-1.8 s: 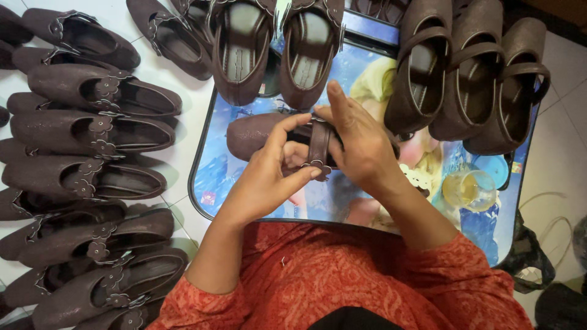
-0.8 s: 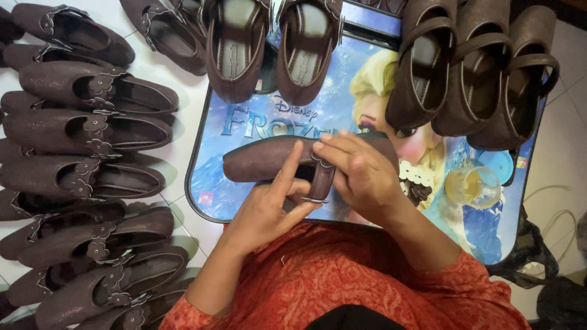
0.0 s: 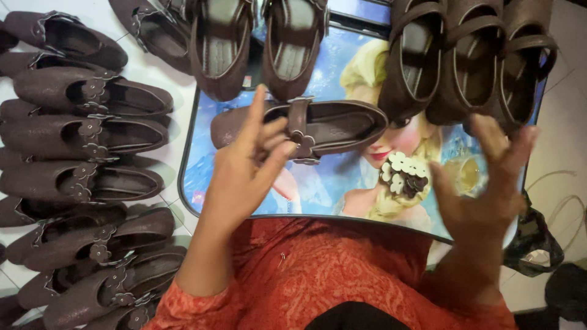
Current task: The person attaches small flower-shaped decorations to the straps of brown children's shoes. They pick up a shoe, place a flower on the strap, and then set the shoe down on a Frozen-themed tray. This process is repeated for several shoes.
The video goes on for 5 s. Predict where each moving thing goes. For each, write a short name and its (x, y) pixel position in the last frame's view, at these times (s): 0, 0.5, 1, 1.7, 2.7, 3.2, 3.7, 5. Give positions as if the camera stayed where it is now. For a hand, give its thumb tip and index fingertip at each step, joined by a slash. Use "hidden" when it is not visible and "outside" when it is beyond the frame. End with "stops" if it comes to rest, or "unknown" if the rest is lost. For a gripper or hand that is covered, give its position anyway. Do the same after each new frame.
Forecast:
small brown flower decoration: hidden hidden hidden (415, 166) (418, 177) (410, 178) (405, 180) (329, 126)
left hand: (288, 147)/(249, 88) (384, 195)/(384, 187) (411, 173)/(413, 155) (410, 175)/(417, 151) (403, 179)/(409, 148) (396, 176)/(403, 145) (391, 176)/(396, 144) (270, 121)/(258, 88)
right hand: (436, 156)/(528, 126) (454, 197)/(482, 182) (445, 190)/(469, 174) (450, 210)/(474, 200) (431, 190)/(432, 176) (422, 193)/(424, 180) (421, 194)/(422, 180) (353, 127)/(363, 66)

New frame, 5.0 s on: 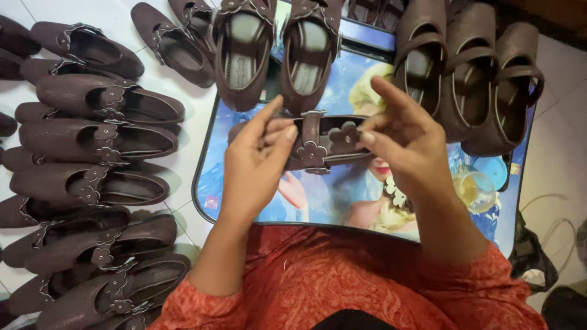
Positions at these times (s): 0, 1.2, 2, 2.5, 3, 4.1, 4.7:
brown shoe with flower strap: (307, 142) (299, 152) (304, 159) (305, 158) (305, 163) (308, 172) (308, 172)
small brown flower decoration: (345, 138) (325, 161) (325, 170) (324, 171) (323, 176) (328, 182) (326, 182)
left hand: (292, 131)/(281, 101) (314, 160)/(263, 105) (320, 176)/(268, 120) (320, 177)/(267, 121) (320, 186)/(272, 129) (319, 202)/(276, 146) (320, 201)/(275, 145)
right hand: (367, 140)/(378, 86) (337, 157)/(338, 99) (338, 170)/(352, 112) (336, 170)/(352, 113) (337, 181)/(352, 126) (343, 180)/(346, 120) (341, 181)/(353, 119)

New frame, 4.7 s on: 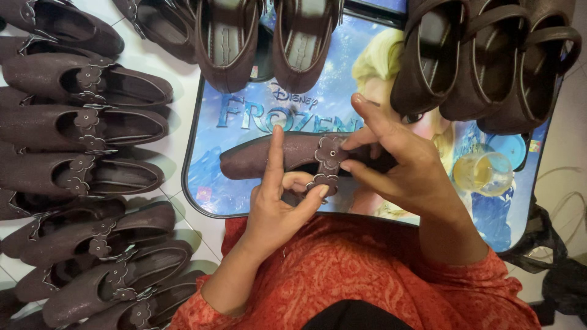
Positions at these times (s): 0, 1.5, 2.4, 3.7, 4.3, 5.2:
pair of brown shoes with flowers: (266, 39) (266, 39) (266, 39) (266, 39) (266, 39) outside
small brown flower decoration: (327, 171) (315, 153) (317, 154) (309, 146) stops
left hand: (322, 190)/(269, 129) (308, 142)/(264, 101) (314, 147)/(273, 101) (290, 135)/(275, 101) (225, 161)/(174, 122) (305, 5)/(264, 13)
right hand: (345, 169)/(358, 98) (313, 182)/(354, 100) (318, 206)/(338, 118) (355, 177)/(415, 108) (306, 158)/(279, 142) (342, 181)/(365, 145)

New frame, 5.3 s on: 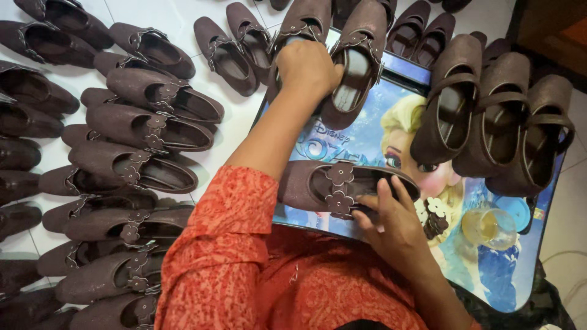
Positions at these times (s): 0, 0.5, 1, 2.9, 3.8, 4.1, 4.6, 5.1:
brown shoe with flower strap: (341, 189) (343, 184) (342, 182) hidden (344, 187) (339, 197) (349, 181) (343, 159)
pair of brown shoes with flowers: (328, 59) (310, 44) (183, 53) outside (173, 7) stops
small brown flower decoration: (340, 174) (345, 170) (343, 167) hidden hidden (340, 186) (345, 167) (355, 148)
left hand: (340, 63)/(319, 59) (304, 42)/(296, 48) (180, 52)/(173, 70) outside outside (202, 38)/(199, 32) (318, 203)/(293, 149) (279, 138)/(258, 108)
right hand: (358, 213)/(381, 181) (364, 207)/(394, 178) (353, 212)/(384, 181) unknown

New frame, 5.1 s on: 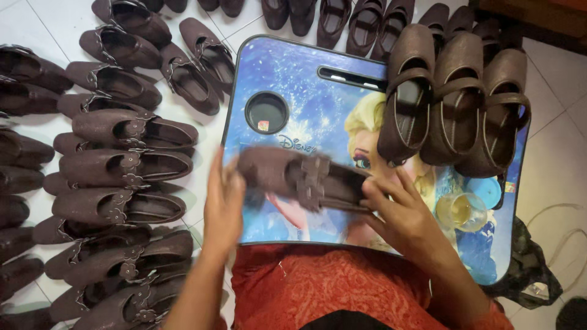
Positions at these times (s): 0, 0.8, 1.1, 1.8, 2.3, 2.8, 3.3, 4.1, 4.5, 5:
brown shoe with flower strap: (307, 179) (339, 99) (335, 104) (307, 80) (311, 86) stops
brown strap shoe: (406, 93) (406, 93) (406, 93) (404, 98) (366, 145) (373, 147) stops
small brown flower decoration: (316, 168) (339, 82) (336, 83) (314, 64) (325, 70) stops
small brown flower decoration: hidden hidden hidden hidden hidden hidden (429, 206) (431, 199) (441, 212) (433, 214)
left hand: (239, 175)/(216, 146) (314, 105)/(301, 76) (319, 104)/(302, 51) (286, 79)/(261, 25) (353, 152)/(353, 115) (425, 227)/(436, 208) (427, 212)/(428, 194) (427, 201)/(425, 178) (426, 211)/(425, 176) (426, 211)/(421, 170)
right hand: (363, 211)/(365, 178) (299, 169)/(323, 126) (329, 220)/(382, 199) (402, 166)/(436, 128) (366, 253)/(362, 232) (450, 234)/(478, 217) (451, 233)/(475, 216) (460, 261)/(470, 250) (462, 238)/(456, 224) (442, 234)/(442, 217)

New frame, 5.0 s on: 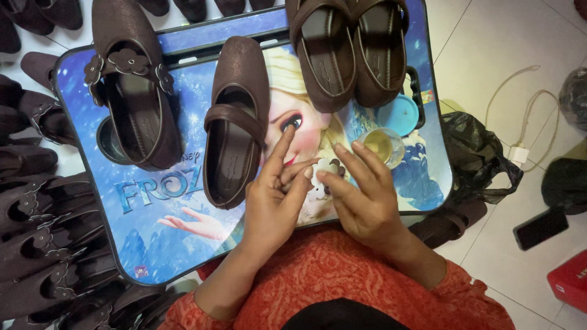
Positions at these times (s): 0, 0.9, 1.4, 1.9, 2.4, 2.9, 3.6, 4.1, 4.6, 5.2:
brown strap shoe: (236, 123) (236, 123) (236, 123) (231, 117) (238, 160) (235, 156) (235, 155) (233, 155) (235, 156) (240, 162)
small brown flower decoration: (317, 172) (313, 181) (314, 200) (302, 158) (252, 187) (238, 182) (238, 181) (237, 180) (239, 180) (247, 187)
left hand: (308, 173)/(289, 128) (299, 175)/(280, 131) (301, 191)/(305, 156) (264, 144)/(239, 142) (242, 192)/(231, 178) (246, 207)/(230, 176) (235, 183)/(231, 180) (237, 180)/(225, 184) (241, 184)/(227, 188) (256, 192)/(238, 198)
right hand: (337, 188)/(323, 173) (354, 192)/(344, 173) (329, 198)/(344, 149) (319, 161)/(336, 102) (271, 183)/(261, 119) (259, 180)/(247, 125) (254, 179)/(248, 121) (250, 180)/(242, 122) (272, 183)/(291, 132) (300, 195)/(345, 141)

